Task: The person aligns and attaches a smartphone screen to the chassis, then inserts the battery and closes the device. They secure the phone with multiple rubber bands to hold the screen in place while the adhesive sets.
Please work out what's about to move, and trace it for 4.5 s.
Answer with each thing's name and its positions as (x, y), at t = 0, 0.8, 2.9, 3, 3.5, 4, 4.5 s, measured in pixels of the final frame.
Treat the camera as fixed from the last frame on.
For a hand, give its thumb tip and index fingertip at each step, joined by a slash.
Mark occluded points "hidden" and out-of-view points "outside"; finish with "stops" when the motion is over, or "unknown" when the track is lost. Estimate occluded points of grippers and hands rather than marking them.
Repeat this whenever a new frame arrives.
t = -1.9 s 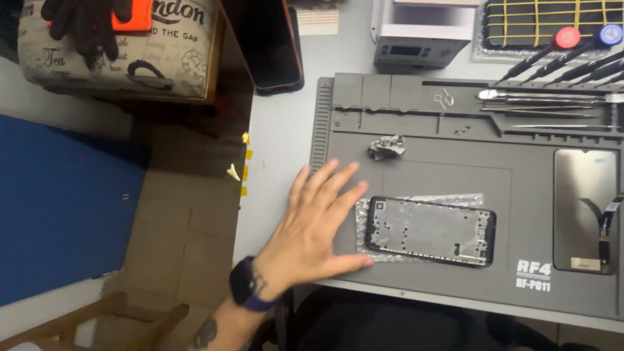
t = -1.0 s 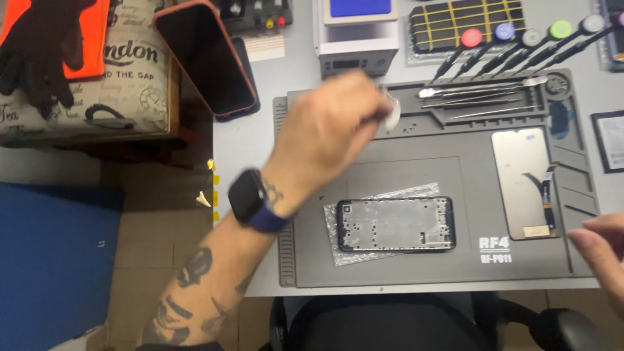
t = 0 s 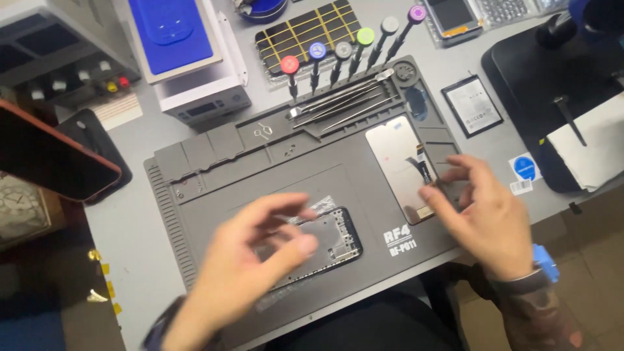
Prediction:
black phone chassis: (320, 244) (320, 244) (320, 244) (320, 244) (320, 244) (304, 247) (302, 263)
phone screen with flex cable: (404, 169) (404, 169) hidden hidden hidden (502, 221) (432, 200)
left hand: (311, 242)/(309, 202) (357, 185)/(364, 178) (320, 299)/(313, 284) (275, 297)/(237, 253) (259, 299)/(234, 244) (292, 308)/(251, 236) (249, 339)/(231, 239)
right hand: (426, 192)/(449, 160) (529, 203)/(495, 194) unknown

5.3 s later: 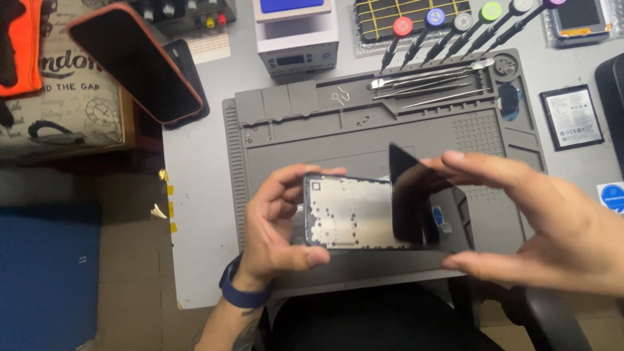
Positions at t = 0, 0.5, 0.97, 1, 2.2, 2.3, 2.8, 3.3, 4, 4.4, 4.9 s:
black phone chassis: (363, 212) (339, 209) (336, 211) (336, 212) (378, 205) (378, 206) (373, 212) (354, 202) (309, 203) (312, 208) (324, 208)
phone screen with flex cable: (429, 203) (407, 190) (387, 187) (387, 187) (380, 204) (380, 204) (374, 211) (354, 200) (307, 202) (311, 208) (322, 207)
left hand: (328, 257)/(317, 171) (329, 242)/(316, 161) (328, 235)/(318, 154) (328, 236)/(318, 154) (333, 266)/(318, 165) (332, 268)/(318, 165) (325, 277)/(310, 171) (335, 241)/(317, 146) (250, 195)/(298, 137) (251, 200)/(302, 138) (264, 203)/(305, 141)
right hand: (455, 271)/(452, 151) (443, 249)/(407, 140) (426, 244)/(386, 138) (425, 245)/(385, 139) (423, 256)/(379, 189) (423, 256)/(378, 193) (411, 261)/(369, 198) (395, 278)/(365, 157) (381, 233)/(367, 224) (396, 238)/(369, 235) (398, 244)/(393, 229)

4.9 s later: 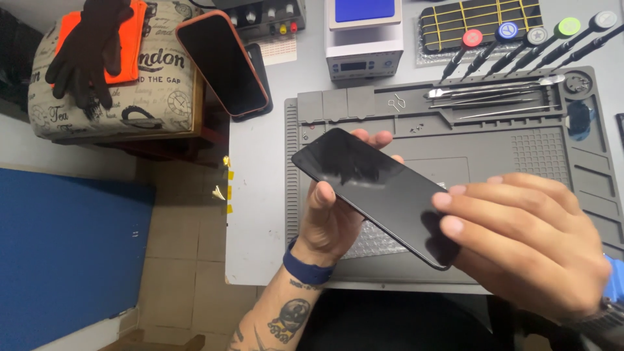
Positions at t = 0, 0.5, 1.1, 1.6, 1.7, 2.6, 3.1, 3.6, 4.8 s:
black phone chassis: (378, 199) (389, 204) (389, 211) (392, 214) (393, 211) (393, 207) (388, 214) (384, 221) (384, 205)
phone screen with flex cable: (378, 197) (389, 202) (389, 209) (392, 212) (393, 209) (393, 202) (390, 209) (387, 215) (384, 202)
left hand: (326, 187)/(365, 137) (329, 192)/(369, 146) (319, 194)/(373, 150) (325, 199)/(373, 153) (327, 198)/(371, 153) (361, 228)/(345, 164) (419, 256)/(346, 173) (402, 245)/(345, 187) (374, 235)/(344, 157)
right hand: (450, 239)/(447, 223) (473, 227)/(463, 228) (461, 225)/(488, 219) (458, 236)/(494, 228) (463, 256)/(484, 240) (439, 229)/(453, 217) (420, 265)/(470, 221) (401, 277)/(427, 284) (391, 255)/(399, 212)

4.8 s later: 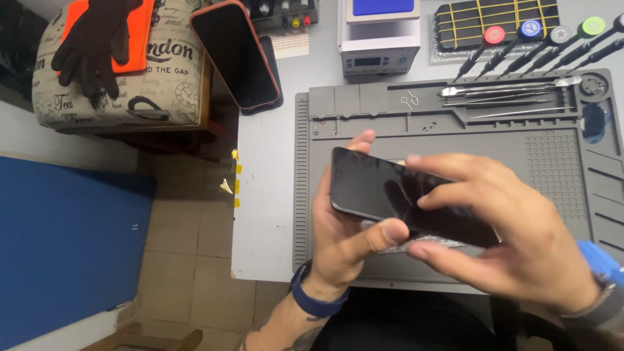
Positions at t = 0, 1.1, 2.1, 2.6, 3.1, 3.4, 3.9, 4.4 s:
black phone chassis: (409, 201) (458, 260) (404, 209) (407, 206) (425, 217) (429, 228) (436, 246) (445, 253)
left hand: (402, 230)/(369, 151) (384, 285)/(472, 213) (398, 264)/(385, 176) (408, 263)/(391, 175) (432, 271)/(417, 189) (437, 278)/(425, 198) (440, 302)/(428, 209) (451, 306)/(441, 221)
right hand: (414, 252)/(424, 208) (405, 259)/(345, 218) (416, 209)/(438, 196) (433, 203)/(427, 194) (445, 212)/(435, 198) (449, 219)/(441, 203) (472, 233)/(457, 220) (481, 244)/(456, 226)

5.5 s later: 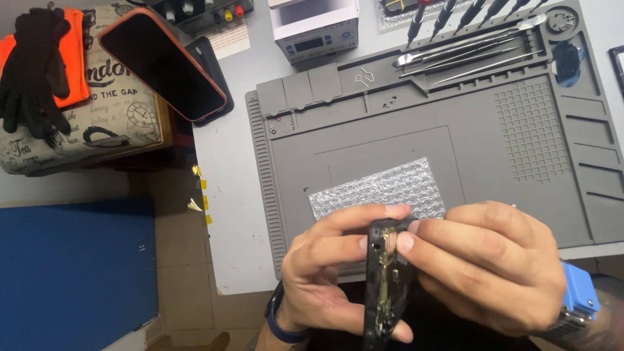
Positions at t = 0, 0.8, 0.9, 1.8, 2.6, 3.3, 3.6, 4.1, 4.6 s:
black phone chassis: (388, 280) (380, 265) (381, 266) (360, 254) (378, 253) (391, 259) (388, 249) (390, 258) (394, 258)
left hand: (403, 338)/(368, 248) (378, 335)/(378, 236) (379, 336)/(382, 238) (337, 314)/(375, 200) (371, 322)/(379, 218) (391, 325)/(399, 220) (387, 308)/(390, 220) (384, 322)/(395, 222) (389, 321)/(402, 231)
right hand: (417, 260)/(406, 242) (403, 233)/(376, 162) (400, 239)/(371, 168) (416, 238)/(376, 163) (404, 236)/(390, 167) (402, 231)/(390, 171) (403, 224)/(392, 167) (402, 231)/(371, 193) (405, 229)/(385, 208)

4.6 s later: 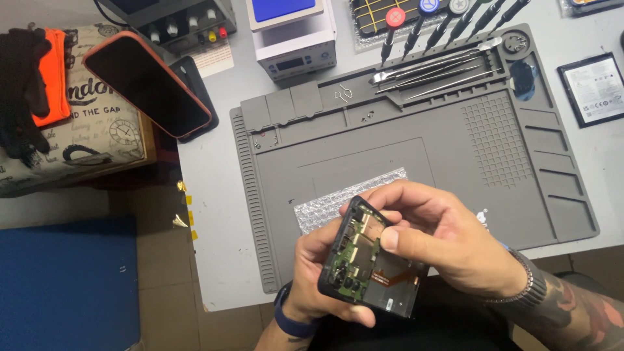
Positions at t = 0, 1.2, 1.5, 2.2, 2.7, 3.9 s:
black phone chassis: (372, 261) (334, 251) (330, 234) (336, 236) (336, 234) (336, 246)
phone battery: (594, 90) (608, 80) (421, 227) (371, 247) (370, 246) (356, 267)
left hand: (368, 320)/(378, 235) (315, 305)/(344, 205) (325, 285)/(335, 191) (328, 291)/(342, 191) (329, 289)/(342, 190) (303, 276)/(360, 198)
right hand: (382, 233)/(364, 214) (588, 104)/outside (427, 277)/(434, 219) (373, 282)/(383, 240) (376, 291)/(379, 242) (381, 268)/(383, 270)

